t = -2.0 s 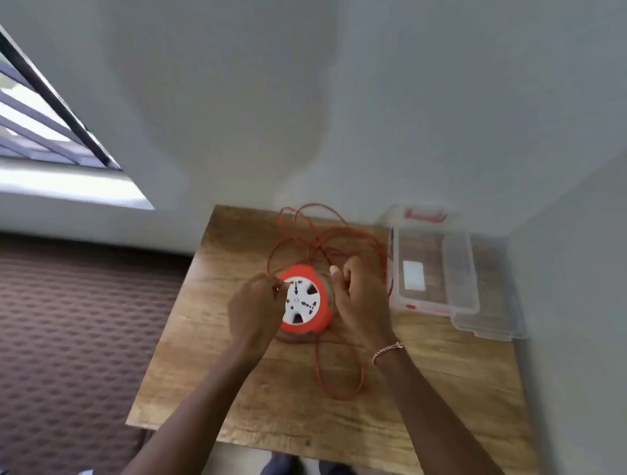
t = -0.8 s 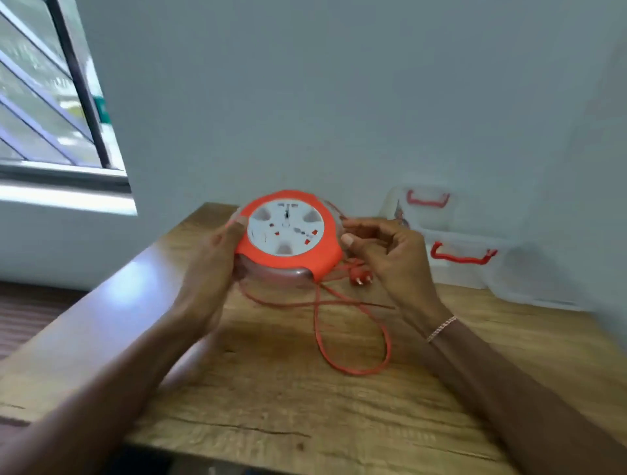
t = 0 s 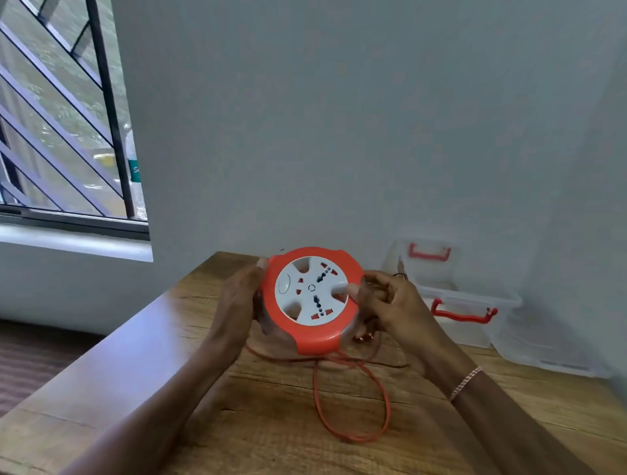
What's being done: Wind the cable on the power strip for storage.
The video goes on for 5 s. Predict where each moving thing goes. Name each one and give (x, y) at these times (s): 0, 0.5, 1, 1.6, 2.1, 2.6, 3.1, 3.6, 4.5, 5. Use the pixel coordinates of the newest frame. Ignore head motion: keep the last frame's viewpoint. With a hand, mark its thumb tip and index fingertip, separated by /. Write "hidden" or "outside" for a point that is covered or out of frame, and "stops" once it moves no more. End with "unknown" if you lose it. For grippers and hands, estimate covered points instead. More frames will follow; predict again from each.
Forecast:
left hand: (264, 258)/(284, 267) (270, 263)/(284, 270) (267, 264)/(280, 262) (270, 263)/(275, 251) (279, 269)/(284, 255) (269, 265)/(277, 256) (271, 264)/(279, 249) (269, 264)/(276, 252) (269, 267)/(276, 254) (274, 268)/(283, 259)
right hand: (347, 284)/(345, 277) (328, 291)/(329, 247) (283, 301)/(297, 251) (312, 306)/(309, 253) (297, 281)/(326, 267) (314, 310)/(286, 270) (300, 273)/(327, 259) (321, 311)/(297, 263) (312, 300)/(314, 256) (312, 319)/(298, 271)

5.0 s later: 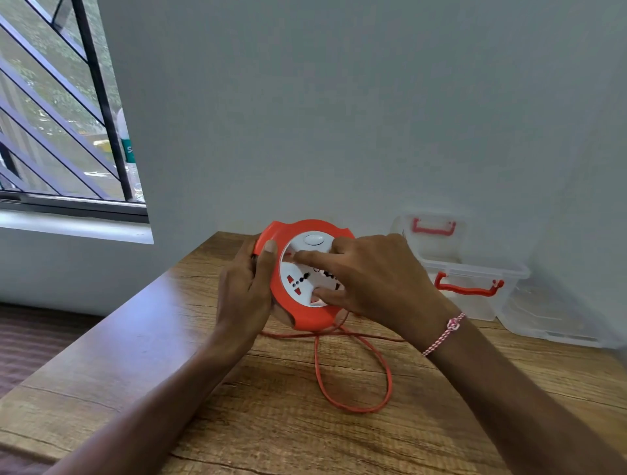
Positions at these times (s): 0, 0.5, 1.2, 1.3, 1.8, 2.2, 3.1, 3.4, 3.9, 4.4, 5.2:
round orange and white power strip reel with cable: (309, 273) (304, 261) (307, 269) (309, 273) (314, 270) (302, 258) (293, 257) (310, 276) (315, 286) stops
left hand: (270, 243)/(280, 234) (260, 238)/(269, 225) (265, 240)/(275, 231) (269, 242)/(279, 233) (271, 244)/(278, 233) (254, 235)/(278, 237) (246, 235)/(266, 235) (268, 240)/(288, 245) (282, 247)/(300, 248) stops
right hand: (311, 295)/(296, 246) (316, 271)/(317, 228) (329, 287)/(289, 250) (324, 292)/(289, 252) (291, 271)/(324, 235) (326, 232)/(334, 228) (352, 352)/(343, 320) (329, 280)/(321, 250) (300, 298)/(307, 250) (329, 296)/(305, 251) (306, 268)/(334, 259)

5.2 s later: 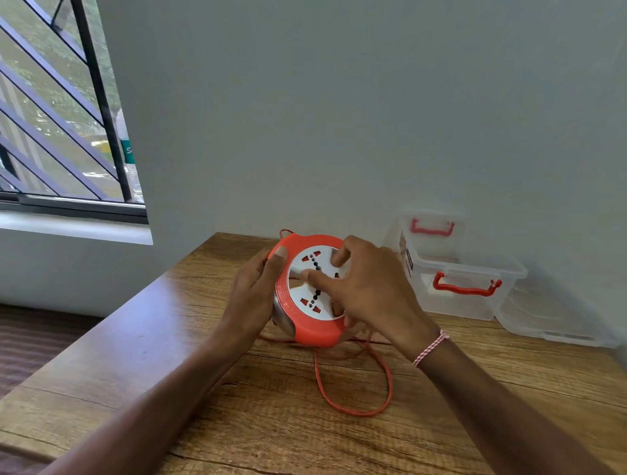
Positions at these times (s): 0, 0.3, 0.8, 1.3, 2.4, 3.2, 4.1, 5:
round orange and white power strip reel with cable: (316, 288) (315, 282) (316, 288) (308, 279) (299, 252) (316, 247) stops
left hand: (284, 248)/(301, 246) (277, 245)/(294, 245) (281, 249)/(298, 249) (272, 242)/(290, 244) (252, 224)/(272, 223) (278, 213)/(293, 214) (274, 214)/(291, 211) (275, 218)/(287, 217)
right hand: (305, 268)/(333, 259) (323, 292)/(300, 256) (292, 290)/(317, 248) (322, 290)/(295, 256) (315, 262)/(310, 219) (305, 259)/(310, 214) (322, 255)/(284, 226) (323, 250)/(317, 211)

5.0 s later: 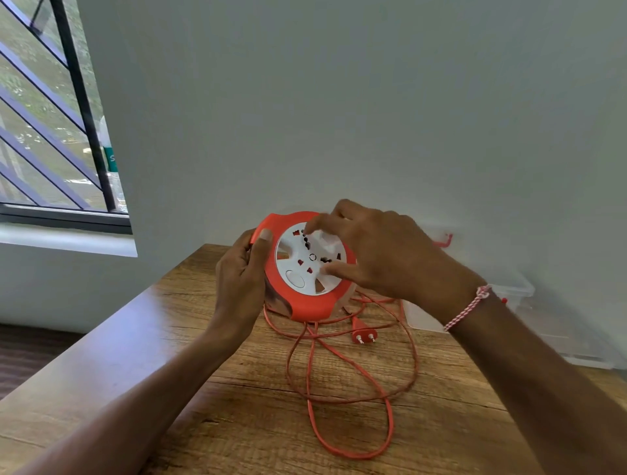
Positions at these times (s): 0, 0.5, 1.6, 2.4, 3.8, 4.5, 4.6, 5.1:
right hand: (316, 268)/(309, 226) (297, 285)/(294, 235) (300, 284)/(299, 233) (314, 277)/(279, 240) (316, 288)/(282, 247) (322, 261)/(303, 225) (321, 268)/(290, 235) (309, 293)/(294, 247)

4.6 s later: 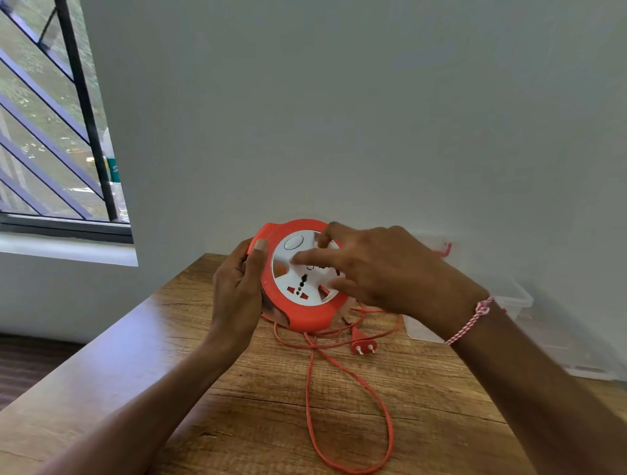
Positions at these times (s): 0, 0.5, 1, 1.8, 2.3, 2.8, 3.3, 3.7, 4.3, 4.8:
round orange and white power strip reel with cable: (305, 272) (309, 283) (306, 276) (308, 277) (305, 274) (309, 279) (310, 282) (307, 274) (316, 279) (312, 279)
left hand: (261, 243)/(276, 239) (269, 250)/(282, 238) (264, 249)/(273, 235) (265, 248)/(280, 241) (263, 247)/(273, 238) (267, 248)/(279, 237) (270, 251)/(278, 236) (264, 244)/(276, 234) (279, 251)/(290, 246) (270, 248)/(282, 242)
right hand: (320, 280)/(290, 247) (308, 304)/(293, 258) (295, 261)/(322, 246) (291, 289)/(307, 242) (300, 269)/(316, 230) (310, 297)/(280, 253) (288, 269)/(323, 248) (316, 283)/(290, 246) (293, 276)/(322, 245) (331, 281)/(301, 248)

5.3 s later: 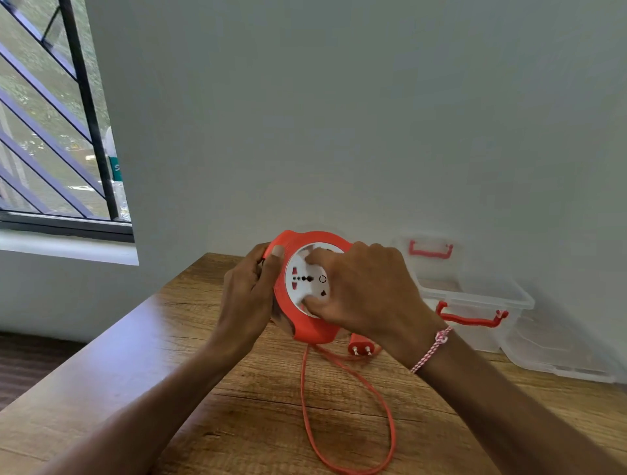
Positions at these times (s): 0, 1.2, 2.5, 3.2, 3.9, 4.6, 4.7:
round orange and white power strip reel with cable: (315, 284) (317, 286) (310, 276) (311, 272) (309, 272) (314, 284) (313, 278)
left hand: (276, 250)/(289, 246) (275, 251)/(288, 245) (266, 246)/(280, 247) (266, 245)/(279, 235) (263, 242)/(274, 235) (276, 249)/(282, 237) (271, 248)/(279, 236)
right hand: (299, 297)/(313, 251) (291, 283)/(322, 249) (310, 279)/(305, 241) (299, 291)/(308, 242) (323, 292)/(284, 255) (291, 278)/(325, 249) (295, 272)/(326, 241)

